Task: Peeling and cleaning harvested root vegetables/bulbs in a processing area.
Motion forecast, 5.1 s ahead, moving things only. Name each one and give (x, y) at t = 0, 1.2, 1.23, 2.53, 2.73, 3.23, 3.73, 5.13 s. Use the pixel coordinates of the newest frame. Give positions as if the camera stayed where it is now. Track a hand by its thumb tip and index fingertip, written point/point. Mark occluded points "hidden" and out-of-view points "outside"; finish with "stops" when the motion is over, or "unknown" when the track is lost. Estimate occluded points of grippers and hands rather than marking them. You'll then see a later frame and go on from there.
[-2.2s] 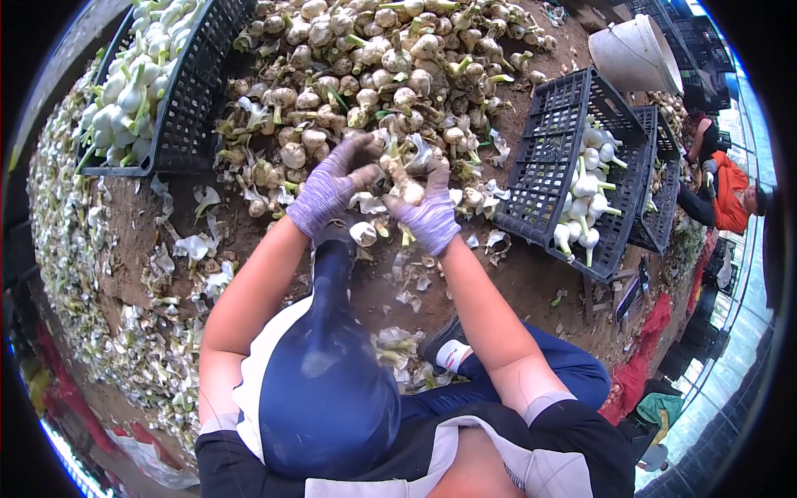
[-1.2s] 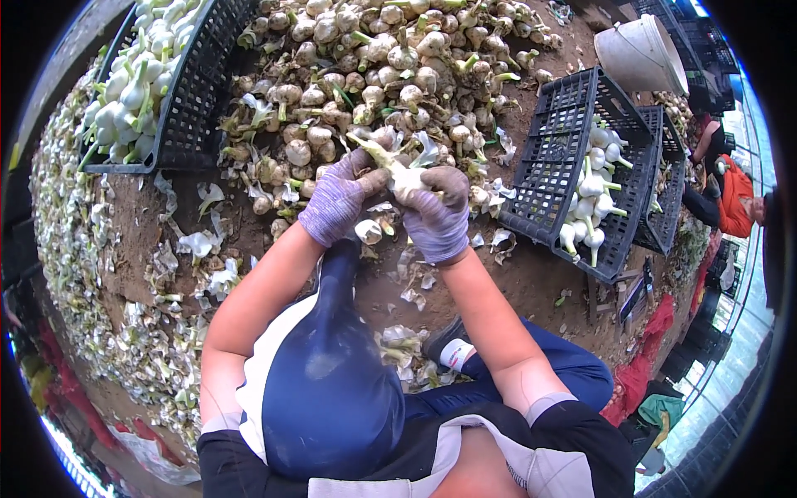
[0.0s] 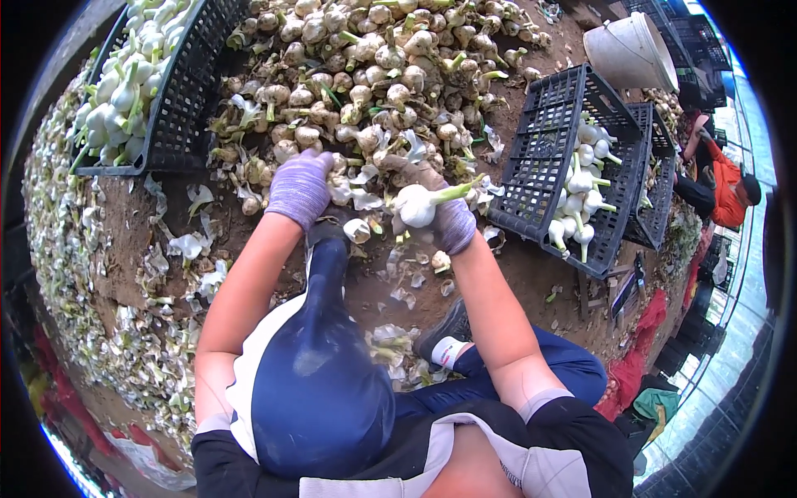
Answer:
large garlic bulb with green stem: (418, 204) (399, 178) (400, 184) (391, 193) (387, 175) (384, 210) (394, 248) (393, 225)
small garlic bulb: (306, 136) (306, 136) (306, 136) (306, 136) (306, 136) (306, 136) hidden (389, 186)
left hand: (328, 187)/(336, 169) (377, 188)/(387, 174) (384, 195)/(395, 186) (375, 207)/(380, 178) (368, 182)/(366, 175) (366, 215)/(364, 207) (310, 145)/(314, 124) (367, 194)/(374, 169)
right hand: (419, 169)/(391, 162) (419, 169)/(406, 158) (422, 162)/(402, 157) (404, 182)/(403, 168) (418, 178)/(414, 158) (411, 194)/(391, 191) (385, 229)/(378, 218) (385, 196)/(385, 172)

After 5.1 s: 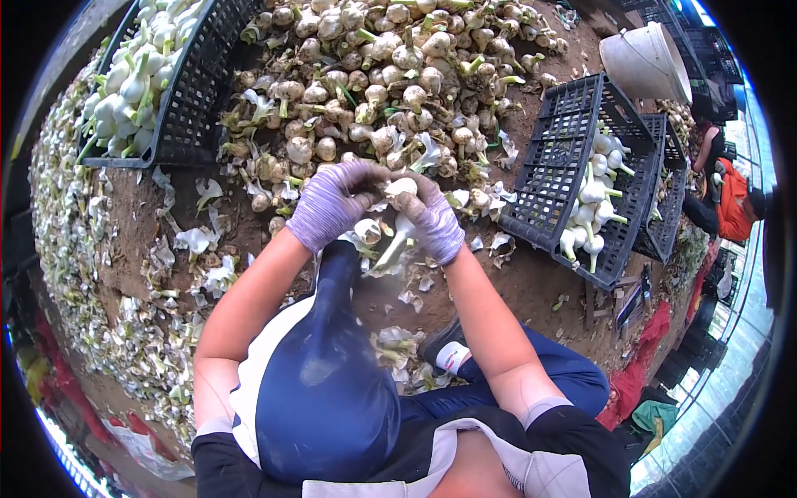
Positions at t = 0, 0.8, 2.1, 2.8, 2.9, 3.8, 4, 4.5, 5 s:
large garlic bulb with green stem: (403, 229) hidden (418, 234) (437, 197) (419, 201) hidden hidden hidden hidden
left hand: (379, 197)/(386, 172) (378, 179)/(376, 139) (361, 204)/(378, 176) (388, 189)/(390, 184) (401, 205)/(402, 199) (225, 104)/(226, 67) (302, 52)/(293, 27) (311, 76)/(314, 53) (390, 179)/(388, 152)
right hand: (397, 199)/(396, 175) (398, 204)/(396, 170) (425, 179)/(408, 204) (457, 161)/(446, 163) (443, 161)/(434, 158) (422, 185)/(432, 163) (401, 205)/(404, 185) (389, 216)/(389, 198) (428, 162)/(399, 160)

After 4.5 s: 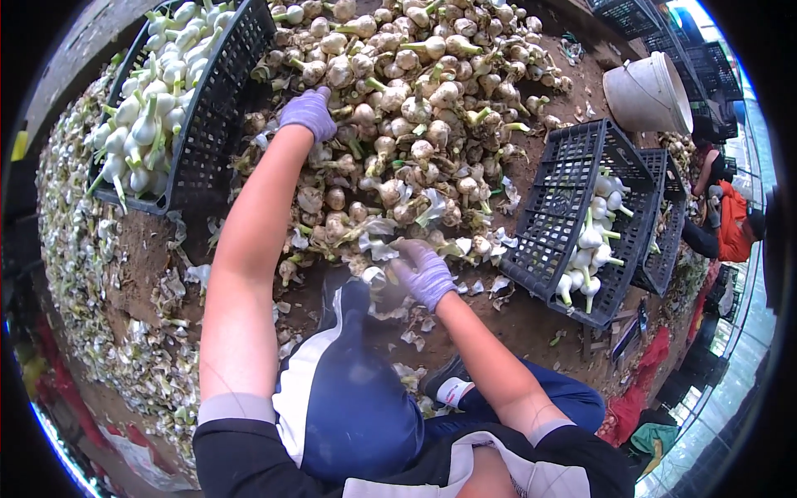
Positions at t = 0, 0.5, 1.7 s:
garlic bulb with thick stalk: hidden (409, 231) (415, 258)
left hand: (324, 123)/(326, 97) (399, 238)/(397, 210) (381, 258)/(402, 251)
right hand: (396, 266)/(396, 248) (435, 221)/(407, 217) (432, 224)/(413, 215)

